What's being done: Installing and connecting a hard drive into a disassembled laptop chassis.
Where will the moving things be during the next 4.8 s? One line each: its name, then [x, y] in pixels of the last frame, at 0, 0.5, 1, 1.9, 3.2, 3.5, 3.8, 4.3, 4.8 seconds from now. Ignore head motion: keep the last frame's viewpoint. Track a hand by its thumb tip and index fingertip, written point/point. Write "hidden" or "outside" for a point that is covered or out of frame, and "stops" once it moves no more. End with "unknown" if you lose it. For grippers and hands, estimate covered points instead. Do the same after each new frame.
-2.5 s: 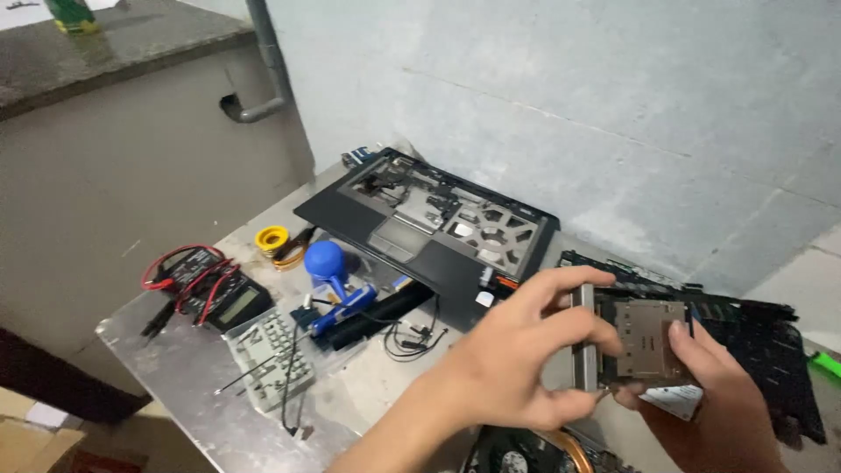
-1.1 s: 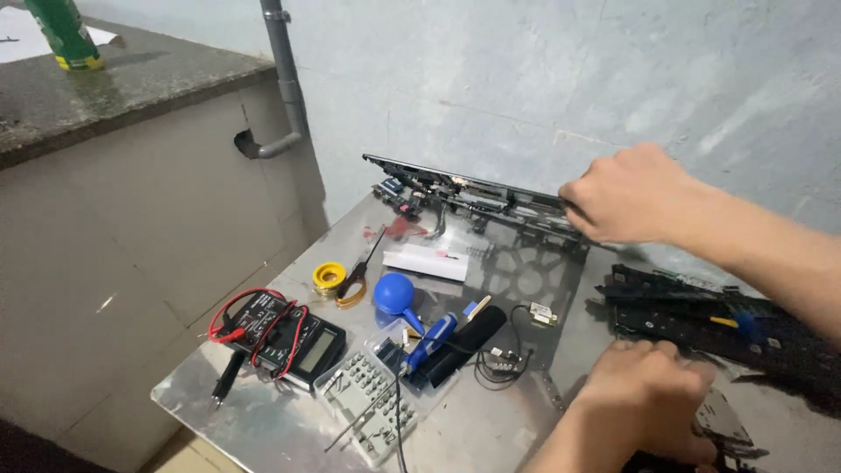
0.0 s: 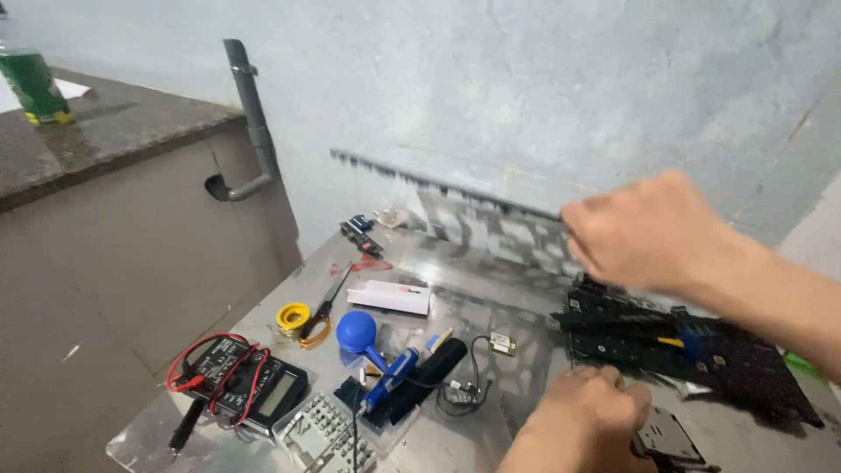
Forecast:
black laptop palmrest cover: [453, 192] [456, 285] [446, 291] [452, 299] stops
flat metal card reader module: [664, 435] hidden hidden [662, 435] [676, 442] [676, 442] [684, 434] [684, 434] [676, 397]
black and orange 9V battery: [605, 306] [605, 306] [605, 306] hidden [690, 393] [693, 418] [720, 429] hidden hidden
left hand: [651, 465]/[635, 404] [616, 426]/[619, 437] unknown
right hand: [565, 238]/[603, 236] [532, 333]/[533, 338] [488, 360]/[521, 327] [589, 284]/[577, 284] [695, 405]/[680, 374] [703, 427]/[678, 396] [710, 440]/[705, 401] [655, 457]/[631, 398] [657, 424]/[640, 365]

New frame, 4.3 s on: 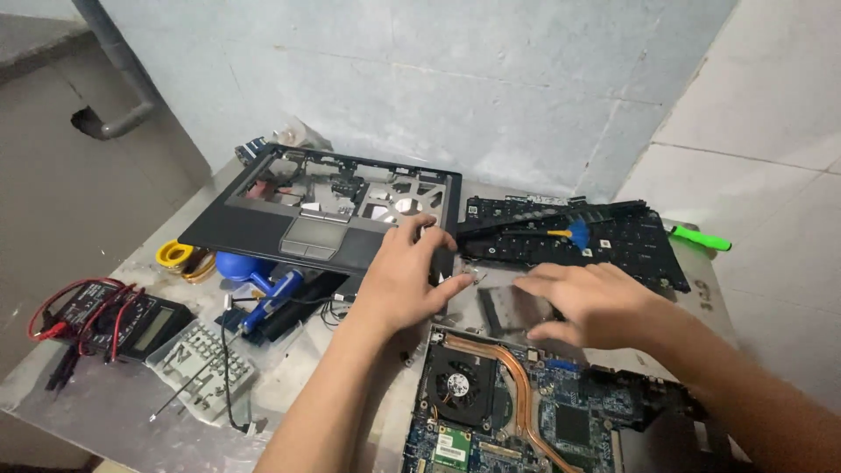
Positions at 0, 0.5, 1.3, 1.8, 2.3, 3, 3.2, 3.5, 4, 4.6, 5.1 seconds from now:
flat metal card reader module: [513, 309] [513, 283] [490, 285] [366, 294] [326, 444] outside outside outside outside outside outside
perforated metal cage with orange ribbon cable: hidden hidden outside outside outside outside outside outside outside outside [499, 443]
left hand: [466, 280]/[452, 245] [488, 276]/[472, 243] [470, 259]/[477, 224] [340, 264]/[344, 230] [308, 396]/[321, 357] outside/[293, 436] outside/[324, 445] outside outside outside outside
right hand: [535, 338]/[523, 290] [532, 310]/[517, 258] [536, 328]/[532, 280] outside outside outside outside outside outside outside [500, 438]/[501, 434]

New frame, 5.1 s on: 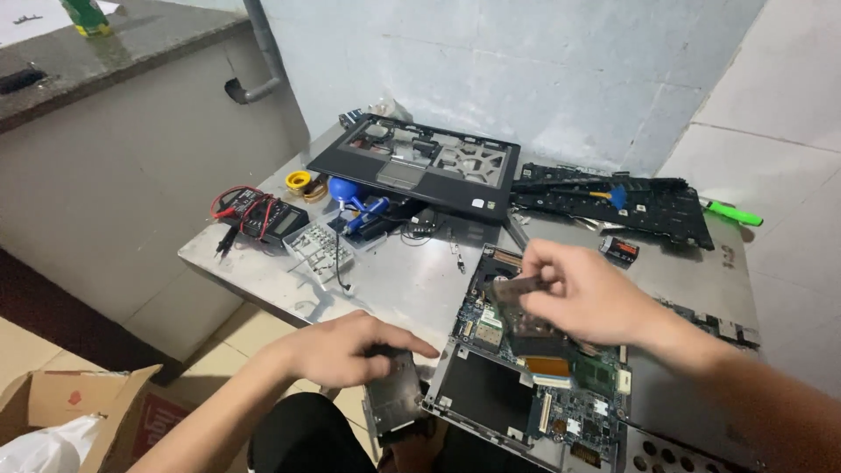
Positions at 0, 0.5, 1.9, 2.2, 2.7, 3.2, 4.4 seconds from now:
flat metal card reader module: [394, 397] [415, 317] [431, 285] stops
perforated metal cage with orange ribbon cable: [528, 315] [560, 326] [487, 376] [486, 376] [484, 379] stops
left hand: [384, 362]/[436, 357] [401, 294]/[428, 269] [470, 402]/[494, 378] [467, 405]/[492, 384] [467, 406]/[493, 386] [468, 418]/[495, 396] [469, 415]/[501, 389]
right hand: [530, 303]/[531, 299] [543, 296]/[520, 326] [578, 434]/[551, 423] [572, 443]/[543, 423] [574, 441]/[547, 426] [578, 441]/[550, 431] [576, 439]/[541, 435]

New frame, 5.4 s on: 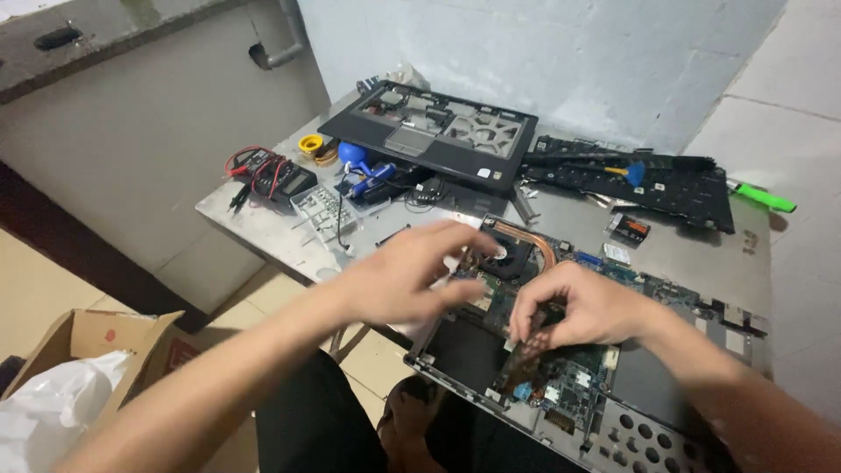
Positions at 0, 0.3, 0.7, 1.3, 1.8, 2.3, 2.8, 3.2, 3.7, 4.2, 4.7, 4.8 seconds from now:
flat metal card reader module: [392, 239] [415, 264] [412, 268] [395, 291] [472, 348] [481, 355] [482, 358] [481, 356] [479, 355] [484, 353] [480, 329] [478, 315]
perforated metal cage with orange ribbon cable: [523, 359] [549, 364] [560, 375] [562, 370] [559, 373] [553, 372] [552, 369] [556, 371] [556, 370] [558, 378] [560, 357] [557, 355]
left hand: [480, 294]/[494, 252] [406, 300]/[440, 279] [393, 308]/[423, 257] [374, 313]/[381, 270] [434, 358]/[459, 322] [452, 388]/[457, 345] [443, 379]/[475, 351] [448, 380]/[472, 349] [442, 381]/[481, 330] [464, 407]/[507, 333] [461, 385]/[505, 336] [471, 357]/[493, 332]
right hand: [514, 358]/[518, 344] [537, 371]/[544, 355] [539, 368]/[554, 357] [546, 360]/[553, 355] [552, 360]/[552, 356] [549, 357]/[548, 354] [545, 355]/[549, 352] [545, 357]/[550, 352] [547, 353]/[548, 352] [551, 352]/[551, 354] [545, 341]/[550, 354] [549, 346]/[556, 357]

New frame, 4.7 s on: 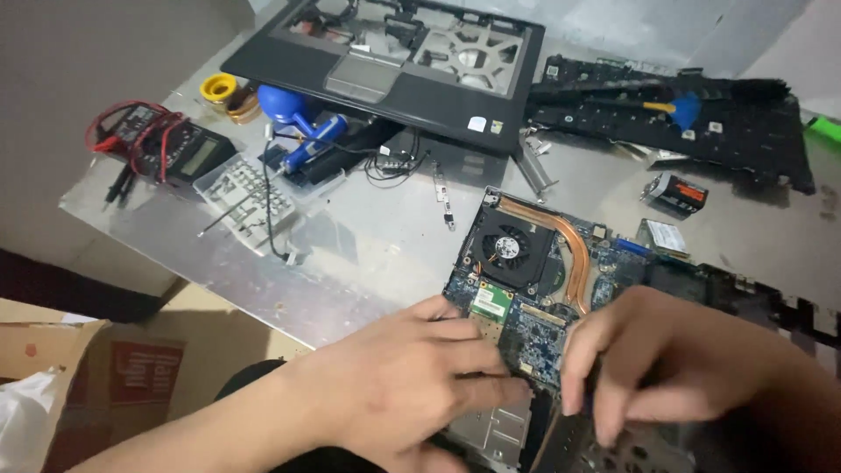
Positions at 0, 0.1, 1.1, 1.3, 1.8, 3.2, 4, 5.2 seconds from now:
flat metal card reader module: [497, 427] [495, 419] [509, 404] [529, 408] [411, 353] [486, 417] [496, 423] [482, 415]
perforated metal cage with orange ribbon cable: [618, 449] [610, 437] [604, 420] [607, 429] [640, 456] outside outside [645, 471]
left hand: outside/[523, 388] [481, 452]/[506, 383] [507, 438]/[517, 424] [514, 424]/[489, 425] [409, 343]/[483, 274] [452, 433]/[453, 378] [409, 472]/[498, 383] outside/[503, 336]
right hand: [590, 415]/[602, 442] [592, 413]/[610, 444] [623, 410]/[617, 431] [620, 413]/[618, 432] [605, 419]/[613, 439] [619, 426]/[608, 435] [632, 423]/[622, 440] [616, 421]/[626, 442]

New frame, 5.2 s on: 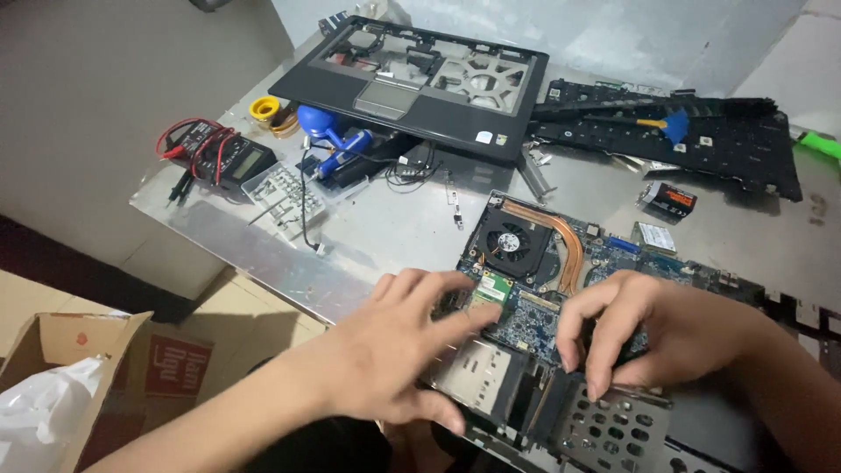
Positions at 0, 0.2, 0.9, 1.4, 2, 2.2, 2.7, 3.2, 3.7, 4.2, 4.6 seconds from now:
perforated metal cage with orange ribbon cable: [612, 423] [606, 427] [600, 419] [472, 370] [464, 369] [461, 377] [472, 384] [470, 373] [461, 352] [460, 362] [462, 365]
left hand: [461, 437]/[496, 313] [434, 423]/[452, 303] [455, 413]/[451, 308] [423, 421]/[462, 280] [447, 378]/[469, 324] [454, 427]/[482, 329] [447, 426]/[479, 350] [447, 380]/[485, 341] [431, 347]/[454, 333] [436, 366]/[448, 353] [437, 367]/[445, 356]
right hand: [590, 383]/[596, 398] [593, 380]/[595, 400] [587, 373]/[583, 387] [513, 375]/[496, 345] [505, 419]/[483, 401] [529, 414]/[487, 406] [545, 432]/[508, 401] [547, 430]/[502, 395] [543, 395]/[492, 366] [528, 393]/[481, 367] [527, 423]/[477, 384]

